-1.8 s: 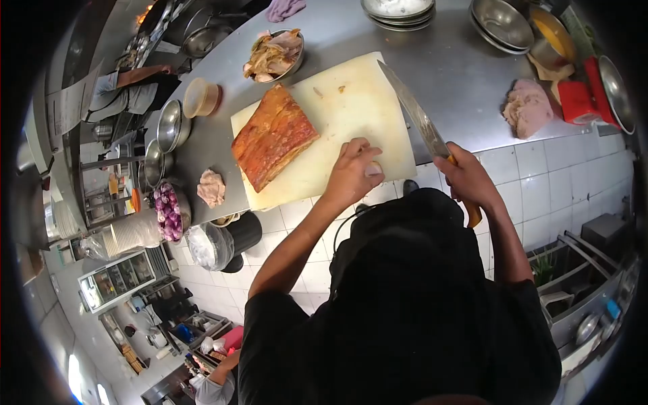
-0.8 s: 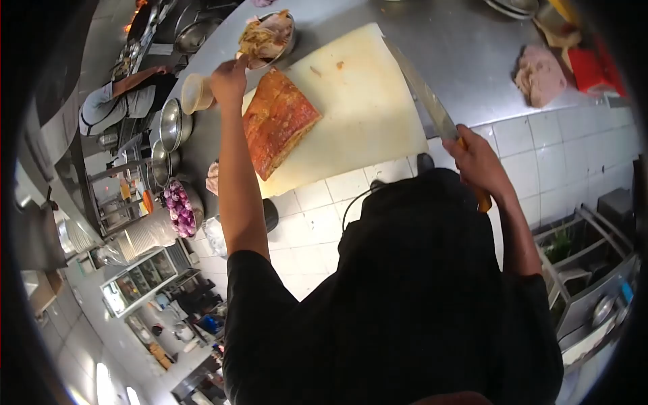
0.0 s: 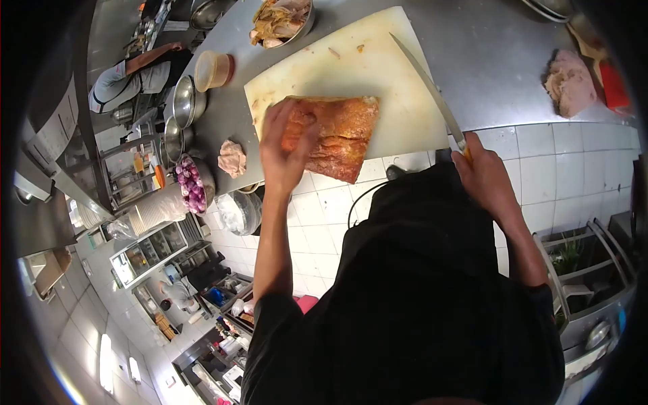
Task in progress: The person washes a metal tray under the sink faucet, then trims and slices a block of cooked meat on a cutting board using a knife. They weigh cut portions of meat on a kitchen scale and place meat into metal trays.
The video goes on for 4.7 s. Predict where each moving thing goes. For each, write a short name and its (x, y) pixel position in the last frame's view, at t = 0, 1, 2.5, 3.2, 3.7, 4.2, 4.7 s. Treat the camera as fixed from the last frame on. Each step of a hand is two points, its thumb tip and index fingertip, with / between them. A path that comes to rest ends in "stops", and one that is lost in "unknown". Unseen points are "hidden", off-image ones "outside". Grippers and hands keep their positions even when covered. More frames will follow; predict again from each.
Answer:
long knife with yellow handle: (451, 122) (457, 130) (320, 179) (322, 176) (325, 174) (322, 172) (312, 133)
large slab of roast pork belly: (329, 135) (320, 93) (286, 128) (286, 128) (286, 128) (287, 126) (283, 124)
left hand: (315, 124)/(296, 102) (330, 131)/(301, 97) (272, 82)/(272, 75) (273, 79)/(274, 73) (269, 75)/(270, 69) (295, 76)/(293, 73) (295, 76)/(293, 74)
right hand: (458, 151)/(465, 140) (464, 153)/(467, 138) (325, 197)/(321, 157) (326, 193)/(323, 154) (333, 193)/(325, 153) (330, 196)/(325, 154) (317, 140)/(300, 102)

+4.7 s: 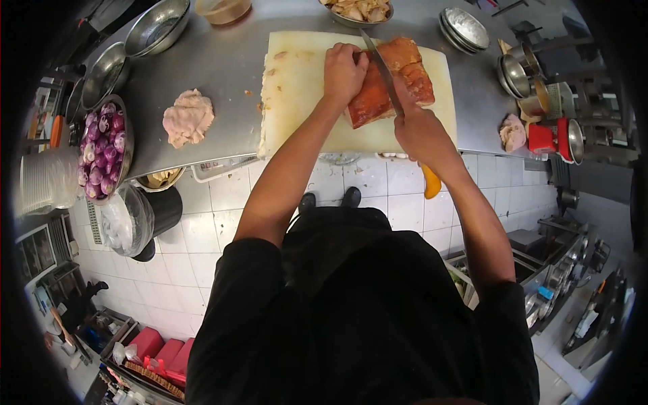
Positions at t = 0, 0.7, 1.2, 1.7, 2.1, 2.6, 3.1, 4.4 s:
long knife with yellow handle: (397, 105) (404, 123) (398, 132) (397, 137) (401, 137) (394, 141) (393, 139) (386, 119)
large slab of roast pork belly: (389, 81) (388, 84) (393, 102) (394, 105) (390, 106) (391, 106) (388, 108) (406, 104)
left hand: (365, 52)/(358, 49) (365, 53)/(358, 51) (368, 70)/(361, 66) (387, 48)/(389, 41) (400, 48)/(408, 44) (391, 53)/(411, 41) (389, 55)/(414, 41) (390, 144)/(403, 122)
right hand: (404, 113)/(400, 74) (411, 136)/(406, 95) (402, 144)/(401, 102) (396, 149)/(408, 113) (401, 156)/(412, 152) (394, 162)/(402, 157) (396, 160)/(405, 155) (392, 162)/(398, 154)

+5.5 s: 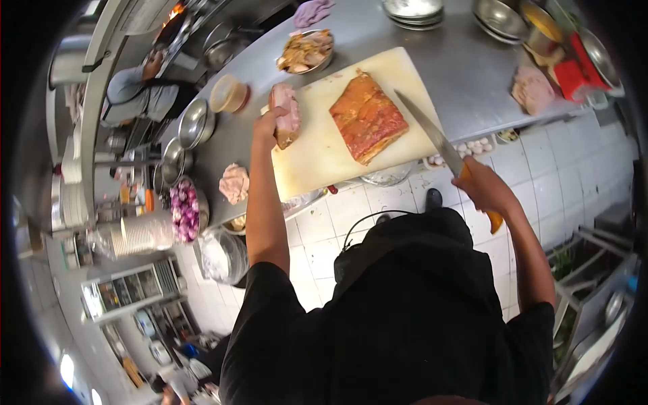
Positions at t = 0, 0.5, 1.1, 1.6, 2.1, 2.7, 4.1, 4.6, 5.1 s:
long knife with yellow handle: (449, 154) (421, 168) (418, 162) (578, 177) (602, 193) (602, 182) (580, 183) (490, 180) (445, 192)
thick cut portion of pork belly: (285, 113) (253, 168) (278, 145) hidden hidden hidden (545, 31) (395, 110) (376, 122)
left hand: (283, 107)/(284, 106) (243, 180)/(247, 154) (268, 137)/(275, 130) (574, 24)/(562, 13) unknown
right hand: (455, 180)/(466, 174) (430, 194)/(436, 184) (423, 186)/(433, 178) (571, 199)/(573, 204) (598, 206)/(598, 212) (600, 196)/(599, 203) (582, 202)/(586, 206) (500, 203)/(509, 201) (457, 216)/(467, 209)

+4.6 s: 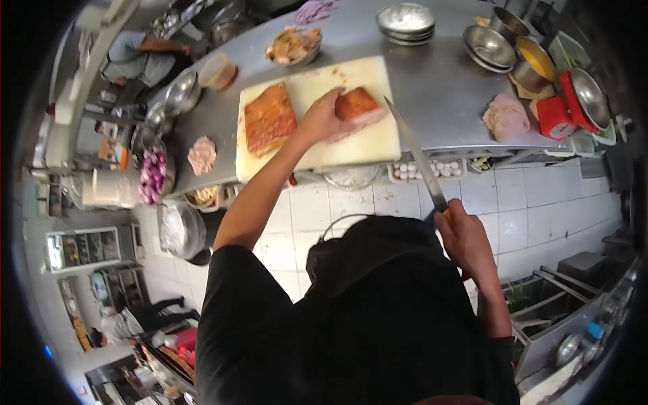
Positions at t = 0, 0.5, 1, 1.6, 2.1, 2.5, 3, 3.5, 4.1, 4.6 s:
long knife with yellow handle: (433, 188) (381, 190) (381, 187) (384, 187) (378, 162) (352, 128) (357, 132) (369, 146) (380, 150) (405, 186)
thick cut portion of pork belly: (354, 110) (332, 117) (336, 113) (342, 110) (343, 110) (343, 110) (347, 111) (352, 109) (353, 108) (358, 102)
left hand: (356, 121)/(344, 85) (296, 141)/(285, 128) (340, 130)/(330, 114) (345, 125)/(337, 113) (347, 125)/(341, 114) (346, 127)/(342, 115) (346, 127)/(342, 115) (348, 128)/(343, 116) (346, 127)/(343, 112) (331, 105)/(330, 90)
right hand: (440, 213)/(451, 213) (388, 214)/(400, 210) (385, 211)/(398, 204) (388, 208)/(400, 202) (381, 184)/(394, 178) (358, 137)/(371, 142) (362, 140)/(374, 142) (377, 157)/(389, 155) (387, 160)/(395, 156) (414, 209)/(422, 204)

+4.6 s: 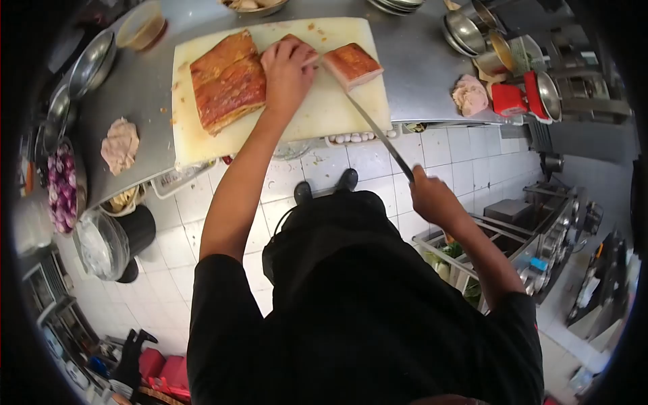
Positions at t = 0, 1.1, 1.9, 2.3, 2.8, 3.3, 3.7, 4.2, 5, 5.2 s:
long knife with yellow handle: (399, 160) (428, 172) (426, 156) (408, 121) (382, 91) (455, 138) (450, 160) (434, 158) (423, 164) (417, 165)
thick cut portion of pork belly: (351, 66) (360, 94) (364, 95) (362, 93) (357, 95) (360, 96) (360, 96) (359, 90) (380, 80) (387, 81)
thin browned meat trimming: hidden hidden hidden hidden hidden (367, 57) outside hidden hidden hidden
left hand: (312, 65)/(317, 48) (360, 109)/(366, 71) (364, 106)/(366, 74) (362, 105)/(362, 72) (358, 109)/(357, 74) (365, 67)/(366, 61) outside (350, 100)/(340, 64) (368, 70)/(358, 58) (373, 72)/(365, 62)
right hand: (413, 183)/(418, 177) (441, 202)/(441, 194) (444, 189)/(440, 178) (429, 150)/(416, 133) (394, 101)/(382, 91) (456, 150)/(455, 155) (451, 173)/(449, 174) (439, 171)/(438, 173) (436, 188)/(436, 184) (427, 189)/(427, 182)

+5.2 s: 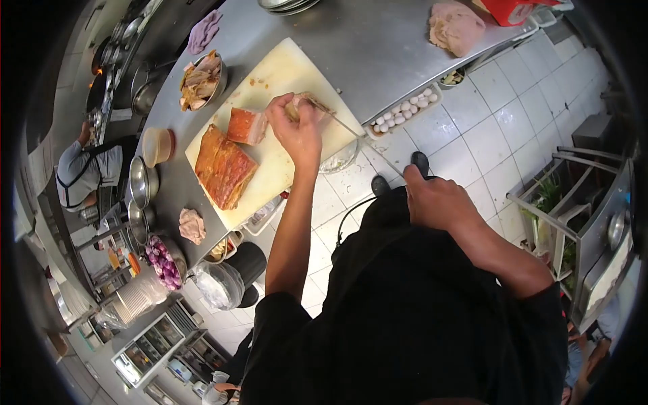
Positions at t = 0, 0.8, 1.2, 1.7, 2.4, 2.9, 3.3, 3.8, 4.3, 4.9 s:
long knife with yellow handle: (393, 167) (360, 139) (356, 135) (369, 146) (338, 115) (400, 101) (548, 109) (580, 137) (575, 128) (575, 140)
thick cut portion of pork belly: (305, 109) (307, 109) (308, 109) (308, 109) (294, 119) (281, 124) outside hidden hidden outside
left hand: (302, 100)/(292, 95) (306, 101)/(295, 96) (305, 101)/(295, 97) (307, 102)/(295, 96) (297, 106)/(280, 104) (259, 145)/(275, 95) unknown
right hand: (413, 190)/(415, 180) (389, 167)/(384, 153) (379, 158)/(375, 148) (395, 172)/(388, 161) (357, 127)/(355, 118) (412, 117)/(415, 117) (554, 130)/(553, 134) (581, 146)/(579, 149) (577, 139)/(576, 143) (577, 152)/(574, 154)

